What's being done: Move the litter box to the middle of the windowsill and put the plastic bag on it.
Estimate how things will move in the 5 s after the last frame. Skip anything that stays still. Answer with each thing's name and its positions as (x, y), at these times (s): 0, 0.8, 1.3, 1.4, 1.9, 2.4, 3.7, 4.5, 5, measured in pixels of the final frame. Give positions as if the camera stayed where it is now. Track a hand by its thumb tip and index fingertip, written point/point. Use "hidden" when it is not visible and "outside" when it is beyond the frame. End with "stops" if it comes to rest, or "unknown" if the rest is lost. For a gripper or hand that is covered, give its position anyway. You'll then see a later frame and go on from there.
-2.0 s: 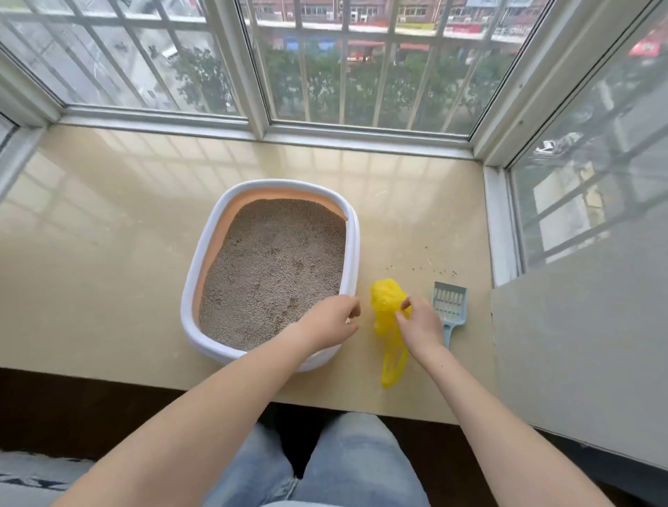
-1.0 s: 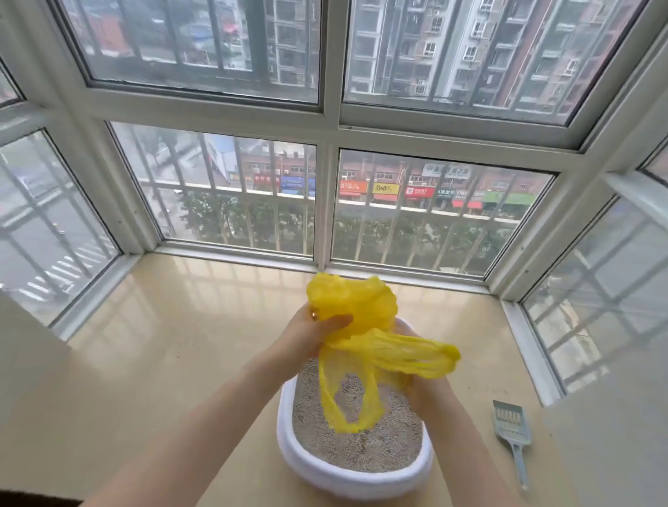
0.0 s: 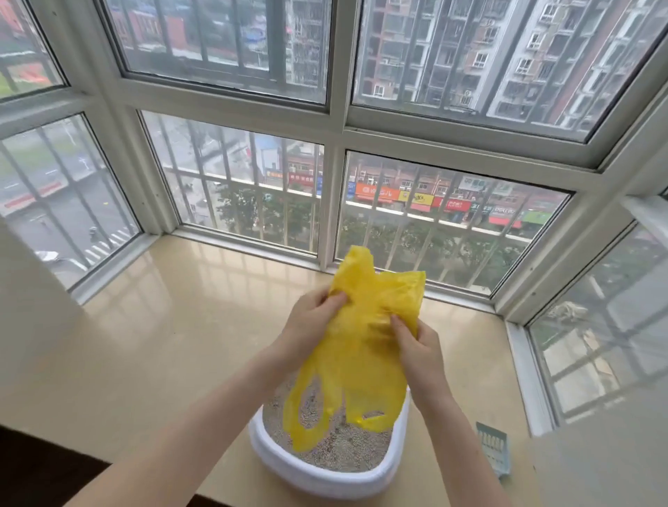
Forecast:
yellow plastic bag: (363, 340) (352, 333) (331, 362) (334, 363) (338, 391) (348, 361) (336, 352) (350, 355) (348, 354)
left hand: (345, 295)/(353, 299) (339, 278)/(348, 288) (343, 315)/(349, 313) (333, 304)/(339, 308) (362, 339)/(381, 301) (317, 295)/(332, 293) (323, 284)/(331, 290) (298, 300)/(305, 311) (285, 317)/(290, 318)
right hand: (392, 314)/(381, 317) (340, 340)/(363, 307) (385, 330)/(380, 321) (389, 328)/(384, 318) (381, 320)/(372, 334) (389, 351)/(375, 350) (402, 368)/(397, 377) (398, 348)/(379, 351) (405, 357)/(393, 349)

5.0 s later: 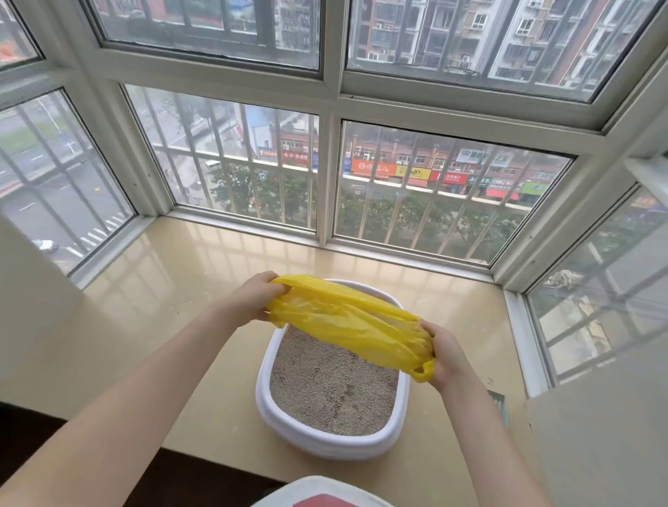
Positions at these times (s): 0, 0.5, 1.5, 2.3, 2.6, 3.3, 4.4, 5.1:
yellow plastic bag: (352, 324) (340, 325) (281, 330) (216, 306) (216, 311) (240, 346) (232, 333) (229, 338)
left hand: (287, 290)/(293, 292) (293, 286)/(293, 285) (247, 297)/(264, 285) (171, 277)/(193, 269) (187, 283)/(192, 277) (242, 317)/(255, 314) (230, 360)/(241, 330) (232, 352)/(240, 326)
right hand: (407, 325)/(395, 318) (397, 329)/(393, 308) (299, 332)/(293, 316) (232, 337)/(258, 303) (233, 343)/(256, 320) (223, 368)/(253, 372) (235, 342)/(244, 327) (236, 351)/(253, 328)

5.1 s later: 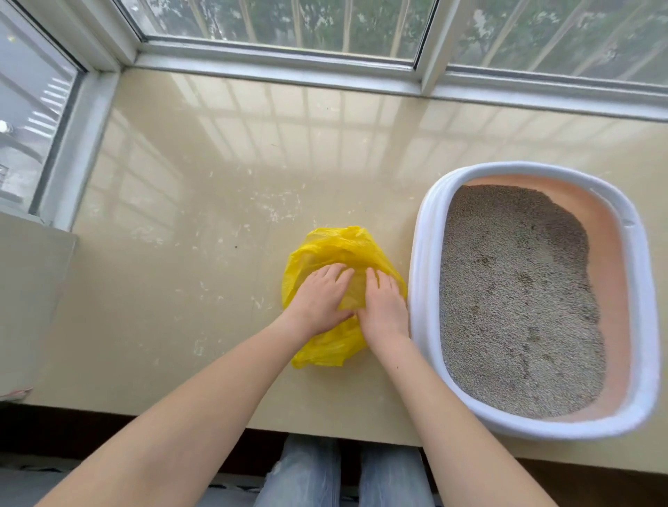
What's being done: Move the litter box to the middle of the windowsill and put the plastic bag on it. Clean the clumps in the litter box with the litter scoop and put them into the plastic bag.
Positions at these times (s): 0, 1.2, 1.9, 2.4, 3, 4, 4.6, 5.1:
gray-blue slotted litter scoop: outside outside outside outside (612, 364) (578, 324) (559, 278) (561, 282)
left hand: (356, 310)/(352, 265) outside outside/(659, 323) (555, 304)/(555, 269) (428, 312)/(433, 265) (425, 311)/(431, 270) (426, 309)/(432, 268) (440, 305)/(433, 269)
right hand: (357, 304)/(372, 264) outside outside outside (642, 374)/(647, 385) (600, 326)/(605, 334) (583, 284)/(598, 299) (590, 284)/(607, 298)

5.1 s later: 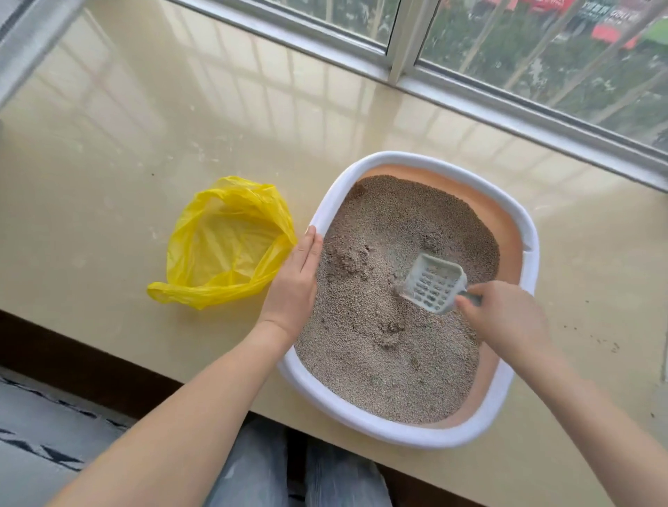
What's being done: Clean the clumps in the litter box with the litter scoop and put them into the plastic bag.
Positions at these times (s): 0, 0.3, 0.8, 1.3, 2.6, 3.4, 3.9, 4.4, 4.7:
gray-blue slotted litter scoop: (438, 285) (418, 335) (364, 272) (359, 268) (457, 341) (388, 303) (253, 242) (231, 237) (246, 227)
left hand: (306, 272)/(316, 238) (306, 273)/(316, 238) (303, 276)/(315, 234) (333, 312)/(335, 305) (319, 405)/(302, 383) (301, 389)/(291, 353) (299, 381)/(287, 351) (301, 380)/(303, 341) (300, 379)/(287, 352)
right hand: (460, 292)/(472, 310) (436, 342)/(450, 361) (367, 275)/(368, 296) (362, 270)/(375, 296) (460, 373)/(485, 425) (399, 331)/(419, 374) (288, 264)/(299, 292) (281, 274)/(276, 265) (275, 242)/(282, 255)

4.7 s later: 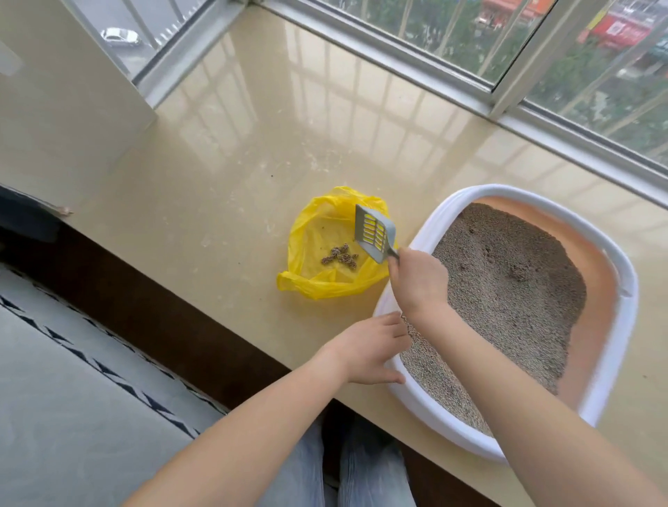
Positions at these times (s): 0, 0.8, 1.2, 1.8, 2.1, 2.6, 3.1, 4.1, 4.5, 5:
yellow plastic bag: (337, 245) (337, 245) (337, 245) (337, 245) (337, 245) (337, 245) (337, 245) (347, 244) (353, 245) (359, 249)
gray-blue slotted litter scoop: (377, 236) (479, 346) (444, 307) (470, 300) (483, 316) (489, 328) (469, 299) (367, 242) (399, 222) (518, 321)
left hand: (402, 376)/(392, 350) (436, 329)/(421, 340) (433, 324)/(422, 336) (432, 326)/(420, 339) (431, 326)/(419, 338) (434, 328)/(419, 340) (390, 289)/(389, 278) (328, 253)/(311, 246) (328, 255)/(318, 239) (339, 256)/(334, 240)
right hand: (396, 252)/(398, 265) (489, 357)/(502, 377) (453, 312)/(452, 330) (486, 327)/(480, 346) (498, 345)/(499, 365) (498, 363)/(488, 377) (482, 331)/(479, 356) (392, 278)/(392, 274) (407, 256)/(407, 275) (525, 342)/(519, 355)

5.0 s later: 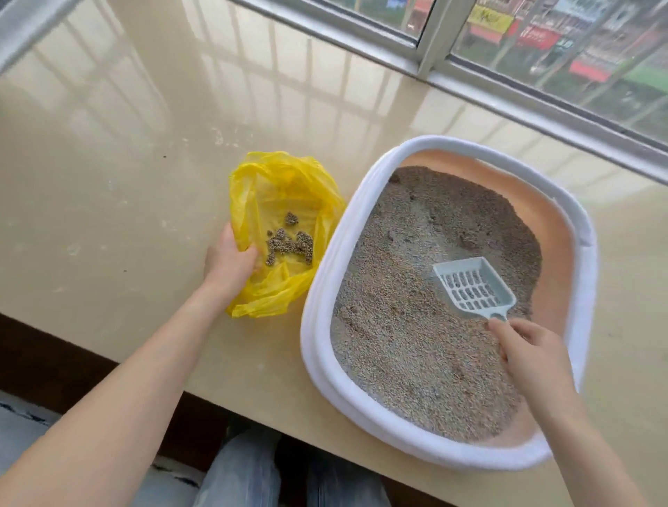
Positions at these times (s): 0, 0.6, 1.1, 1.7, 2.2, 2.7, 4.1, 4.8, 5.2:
gray-blue slotted litter scoop: (477, 292) (490, 271) (462, 228) (444, 248) (444, 273) (388, 205) (456, 309) (426, 228) (414, 227)
left hand: (256, 244)/(249, 225) (273, 242)/(267, 226) (268, 234)/(246, 219) (371, 227)/(366, 198) (356, 238)/(363, 199) (257, 212)/(226, 187) (355, 232)/(363, 206) (360, 230)/(371, 195) (362, 227)/(371, 190)
right hand: (488, 315)/(483, 333) (502, 287)/(500, 299) (468, 237)/(460, 251) (454, 277)/(447, 299) (459, 302)/(450, 321) (408, 242)/(402, 254) (477, 327)/(473, 344) (434, 228)/(429, 234) (420, 233)/(413, 233)

